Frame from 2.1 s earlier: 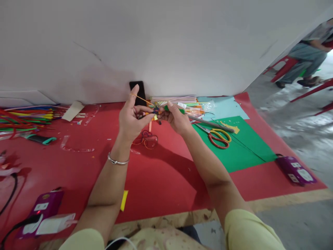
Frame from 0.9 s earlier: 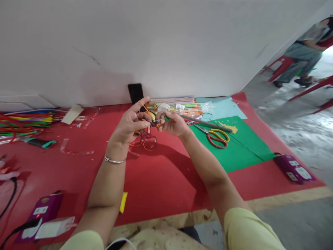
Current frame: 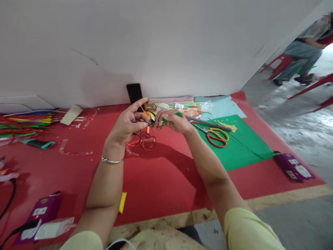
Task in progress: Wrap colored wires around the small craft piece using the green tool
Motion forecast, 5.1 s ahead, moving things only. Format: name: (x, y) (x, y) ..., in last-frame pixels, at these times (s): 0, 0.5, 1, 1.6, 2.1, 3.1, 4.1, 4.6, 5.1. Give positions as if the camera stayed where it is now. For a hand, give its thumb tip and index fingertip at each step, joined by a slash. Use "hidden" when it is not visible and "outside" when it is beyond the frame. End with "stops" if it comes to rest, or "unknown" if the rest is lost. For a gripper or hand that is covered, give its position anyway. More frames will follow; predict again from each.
green-handled hook tool: (171, 117) (171, 118) (171, 120) (160, 127) (161, 126) (167, 124) (161, 117) (162, 116) (162, 115)
small craft piece with colored wires: (150, 125) (149, 125) (148, 123) (145, 119) (146, 117) (141, 122) (145, 118) (146, 117) (148, 118)
left hand: (150, 125)/(149, 99) (149, 126)/(148, 99) (149, 122)/(145, 98) (145, 117)/(138, 95) (145, 118)/(137, 94) (141, 122)/(142, 103) (144, 117)/(139, 98) (146, 115)/(140, 98) (148, 115)/(141, 97)
right hand: (162, 114)/(160, 124) (162, 114)/(159, 124) (159, 112)/(157, 125) (150, 125)/(148, 124) (151, 123)/(146, 120) (155, 121)/(151, 129) (157, 105)/(149, 117) (158, 106)/(149, 117) (161, 100)/(153, 115)

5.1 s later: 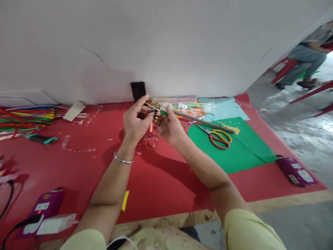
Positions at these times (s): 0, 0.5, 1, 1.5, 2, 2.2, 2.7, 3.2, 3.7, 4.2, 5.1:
green-handled hook tool: (168, 115) (168, 117) (172, 119) (172, 118) (173, 120) (173, 121) (174, 122) (170, 117) stops
small craft piece with colored wires: (153, 117) (151, 120) (147, 122) (147, 123) (147, 123) (148, 123) (147, 124) (152, 121) (153, 116) (154, 114) (156, 120)
left hand: (153, 114)/(148, 95) (150, 118)/(153, 100) (146, 120)/(152, 105) (146, 120)/(153, 106) (145, 121)/(153, 108) (148, 121)/(154, 108) (150, 123)/(154, 109) (156, 119)/(152, 104) (154, 114)/(150, 102) (154, 112)/(149, 98) (155, 121)/(154, 107)
right hand: (168, 99)/(158, 114) (168, 107)/(153, 115) (166, 119)/(157, 121) (166, 117)/(156, 122) (166, 123)/(158, 122) (164, 127)/(158, 124) (164, 127)/(159, 124) (164, 110)/(155, 121) (164, 107)/(154, 115) (164, 105)/(154, 112) (164, 102)/(162, 119)

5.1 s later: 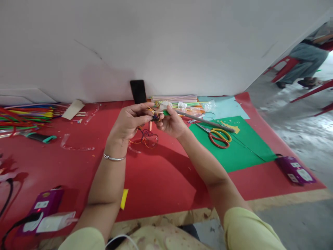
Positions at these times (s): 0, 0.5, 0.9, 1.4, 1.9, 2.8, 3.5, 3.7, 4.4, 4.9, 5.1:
green-handled hook tool: (170, 114) (168, 120) (172, 119) (173, 117) (190, 120) (190, 136) (176, 132) (175, 129) (185, 121) (174, 115) (173, 116)
small craft piece with colored wires: (155, 119) (153, 127) (153, 127) (153, 125) (162, 125) (162, 118) (160, 120) (157, 121) (156, 124) (156, 118) (156, 116)
left hand: (154, 120)/(153, 105) (152, 127)/(156, 114) (151, 127)/(156, 114) (151, 126)/(155, 112) (159, 126)/(165, 112) (159, 112)/(153, 101) (160, 122)/(160, 105) (158, 122)/(157, 107) (158, 125)/(158, 112) (156, 116)/(156, 101) (157, 115)/(153, 97)
right hand: (163, 100)/(162, 117) (158, 111)/(159, 120) (164, 113)/(159, 122) (165, 113)/(159, 122) (179, 114)/(172, 123) (179, 124)/(163, 127) (165, 134)/(158, 121) (163, 129)/(158, 122) (178, 113)/(167, 124) (172, 97)/(162, 112) (174, 101)/(163, 113)

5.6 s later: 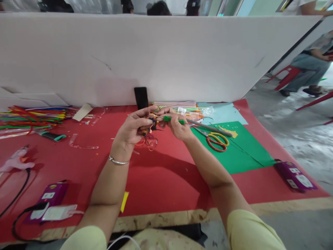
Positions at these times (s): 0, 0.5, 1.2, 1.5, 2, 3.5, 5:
green-handled hook tool: (174, 120) (174, 120) (176, 124) (177, 125) (177, 125) (168, 117) (177, 122)
right hand: (172, 116)/(159, 123) (174, 114)/(158, 124) (169, 130)/(158, 121) (169, 131)/(158, 122) (167, 133)/(158, 123) (166, 103)/(159, 118) (167, 118)/(161, 127)

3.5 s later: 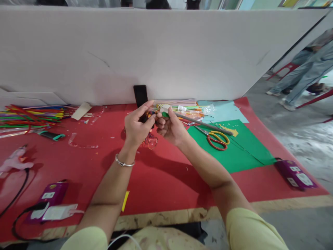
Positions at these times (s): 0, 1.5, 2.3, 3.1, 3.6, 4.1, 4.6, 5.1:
green-handled hook tool: (168, 116) (178, 121) (172, 118) (172, 119) (170, 120) (173, 124) (177, 120) (166, 132)
small craft piece with colored wires: (154, 118) (150, 125) (154, 116) (157, 115) (159, 124) (161, 130) (159, 130) (153, 120)
left hand: (156, 116)/(153, 103) (153, 123)/(155, 112) (154, 113)/(151, 103) (156, 113)/(150, 101) (158, 126)/(159, 112) (158, 131)/(161, 121) (155, 131)/(159, 120) (152, 120)/(153, 109)
right hand: (167, 101)/(159, 117) (167, 117)/(161, 127) (167, 110)/(155, 118) (169, 110)/(158, 115) (163, 108)/(164, 122) (167, 119)/(166, 127) (169, 117)/(164, 127) (154, 133)/(153, 126)

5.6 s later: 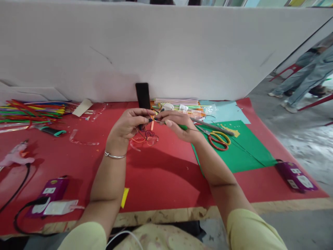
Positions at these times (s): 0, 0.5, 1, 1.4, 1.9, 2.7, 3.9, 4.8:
green-handled hook tool: (176, 126) (172, 117) (171, 117) (174, 118) (175, 123) (169, 116) (176, 117) (176, 117)
small craft piece with colored wires: (151, 122) (155, 120) (157, 114) (153, 120) (151, 122) (154, 118) (152, 122) (155, 120)
left hand: (150, 122)/(154, 114) (156, 116)/(156, 106) (156, 111)/(153, 101) (153, 117)/(155, 107) (151, 119)/(155, 108) (155, 115)/(156, 103) (150, 119)/(157, 109) (154, 119)/(156, 110)
right hand: (166, 121)/(159, 127) (167, 103)/(161, 117) (171, 103)/(162, 114) (173, 108)/(159, 116) (168, 128)/(157, 121) (169, 102)/(160, 113) (172, 112)/(158, 119) (171, 107)/(160, 116)

